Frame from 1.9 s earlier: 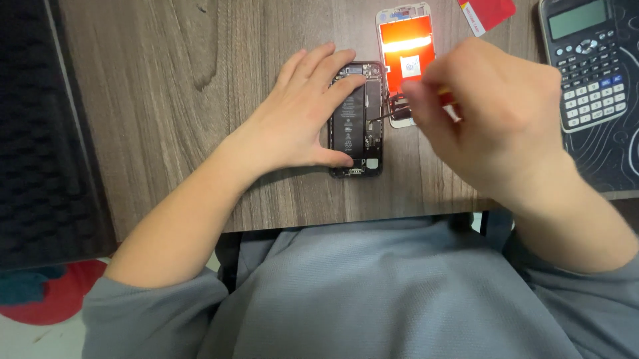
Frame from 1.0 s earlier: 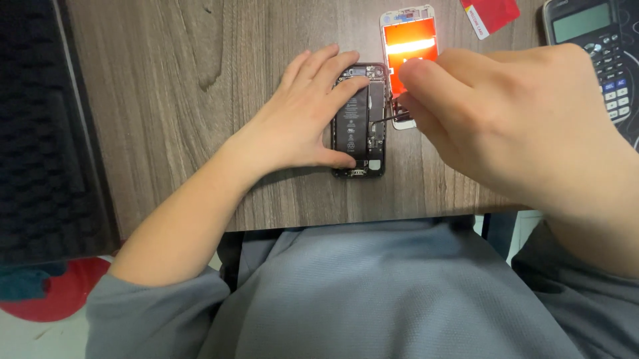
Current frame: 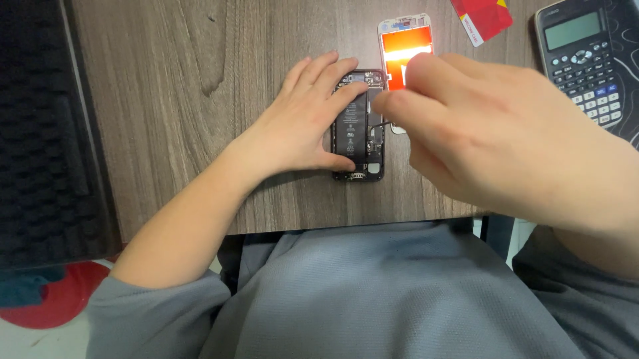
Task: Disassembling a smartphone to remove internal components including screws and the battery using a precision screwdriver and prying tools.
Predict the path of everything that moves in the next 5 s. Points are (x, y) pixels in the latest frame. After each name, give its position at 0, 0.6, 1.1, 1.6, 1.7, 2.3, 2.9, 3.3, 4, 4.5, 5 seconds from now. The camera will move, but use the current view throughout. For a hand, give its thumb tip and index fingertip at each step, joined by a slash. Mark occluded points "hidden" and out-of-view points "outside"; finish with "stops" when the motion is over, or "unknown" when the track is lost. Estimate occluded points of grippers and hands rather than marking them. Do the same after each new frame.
yellow-handled precision screwdriver: (389, 123) (393, 121) (398, 118) (406, 119) (406, 117) (411, 103) (430, 133) (425, 137) (424, 137) (416, 153) (417, 152)
left hand: (349, 172)/(364, 85) (350, 172)/(364, 87) (349, 172)/(365, 85) (351, 171)/(365, 85) (351, 171)/(365, 85) (351, 149)/(352, 75) (347, 161)/(359, 79) stops
right hand: (432, 119)/(407, 116) (410, 93)/(434, 114) (402, 109)/(400, 109) (423, 109)/(421, 112) (416, 109)/(422, 114) (424, 101)/(391, 80) (441, 106)/(432, 105) (433, 109)/(425, 113) (434, 108)/(426, 111) (428, 119)/(420, 133) (431, 118)/(421, 132)

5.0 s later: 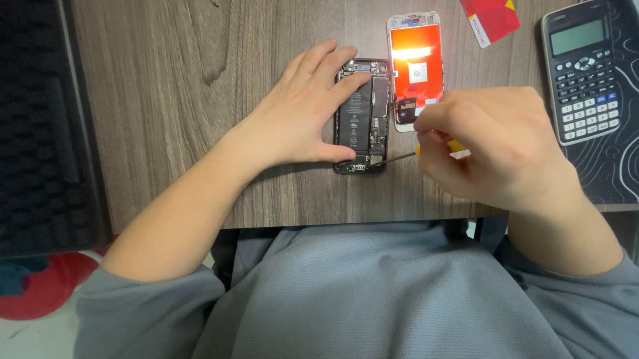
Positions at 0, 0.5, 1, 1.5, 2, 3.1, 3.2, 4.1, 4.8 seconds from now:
yellow-handled precision screwdriver: (424, 151) (368, 165) (382, 169) (386, 170) hidden (396, 166) (387, 165) (428, 136) (419, 141)
right hand: (440, 117)/(430, 131) (403, 168)/(394, 172) (408, 166)/(410, 171) (384, 163)/(432, 175) (390, 166)/(414, 180) (384, 165)/(410, 154) (392, 148)/(434, 162) (453, 101)/(479, 135) (431, 120)/(470, 142)

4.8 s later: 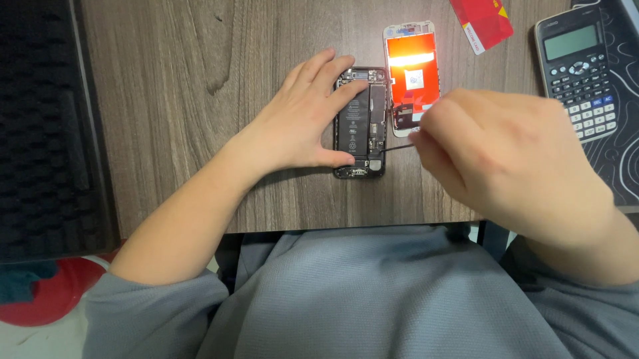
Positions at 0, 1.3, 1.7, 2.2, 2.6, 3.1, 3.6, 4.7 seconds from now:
yellow-handled precision screwdriver: (413, 145) (413, 149) (416, 147) (411, 151) (404, 151) (407, 152) (404, 146) (396, 153)
right hand: (424, 125)/(462, 145) (423, 137)/(456, 150) (429, 128)/(463, 148) (425, 142)/(436, 150) (418, 137)/(430, 152) (413, 139)/(440, 157) (416, 129)/(431, 143) (415, 149)/(410, 151)

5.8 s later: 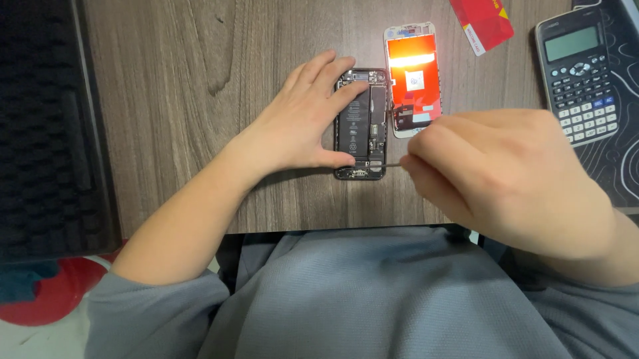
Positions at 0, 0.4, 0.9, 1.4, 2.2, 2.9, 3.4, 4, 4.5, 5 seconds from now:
yellow-handled precision screwdriver: (400, 165) (392, 168) (387, 168) (386, 169) (384, 170) (367, 173) stops
right hand: (409, 147)/(456, 170) (400, 152)/(444, 171) (397, 147)/(440, 172) (397, 150)/(439, 172) (392, 151)/(431, 171) (398, 172)/(403, 186) (389, 186)/(395, 190) (370, 179)/(406, 188) (385, 170)/(409, 192) (374, 169)/(399, 186)

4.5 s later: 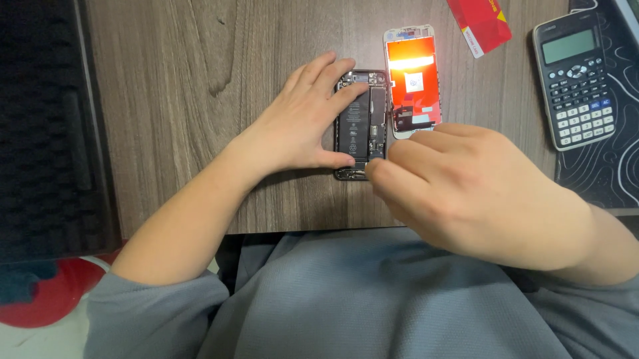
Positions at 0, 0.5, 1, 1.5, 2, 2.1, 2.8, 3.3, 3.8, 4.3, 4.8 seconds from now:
right hand: (387, 170)/(410, 191) (375, 168)/(400, 185) (366, 185)/(390, 184) (384, 169)/(411, 187) (381, 164)/(415, 187) (377, 163)/(411, 185) (375, 170)/(407, 189) (374, 174)/(397, 189) (378, 169)/(399, 185) (375, 185)/(375, 181) (384, 183)/(393, 191)

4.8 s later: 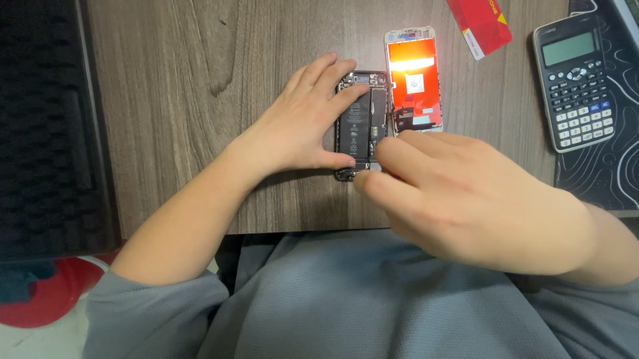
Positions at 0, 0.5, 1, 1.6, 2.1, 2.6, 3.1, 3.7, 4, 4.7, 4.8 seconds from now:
yellow-handled precision screwdriver: hidden hidden hidden hidden hidden hidden hidden (379, 148) (378, 149) (366, 149) (366, 150)
opened black smartphone body with battery: (361, 126) (361, 125) (360, 126) (361, 127) (362, 127) (362, 128) (361, 125) (359, 107) stops
left hand: (350, 167)/(363, 85) (350, 166)/(363, 85) (350, 167)/(363, 85) (348, 164)/(363, 84) (348, 166)/(362, 85) (349, 166)/(364, 86) (348, 164)/(362, 86) (350, 137)/(355, 67) stops
right hand: (385, 184)/(394, 192) (376, 186)/(386, 191) (380, 183)/(383, 187) (373, 181)/(391, 188) (386, 183)/(392, 189) (382, 190)/(392, 195) (387, 184)/(385, 189) (376, 156)/(393, 146) (388, 144)/(388, 142) (374, 138)/(392, 141) (374, 138)/(392, 141)

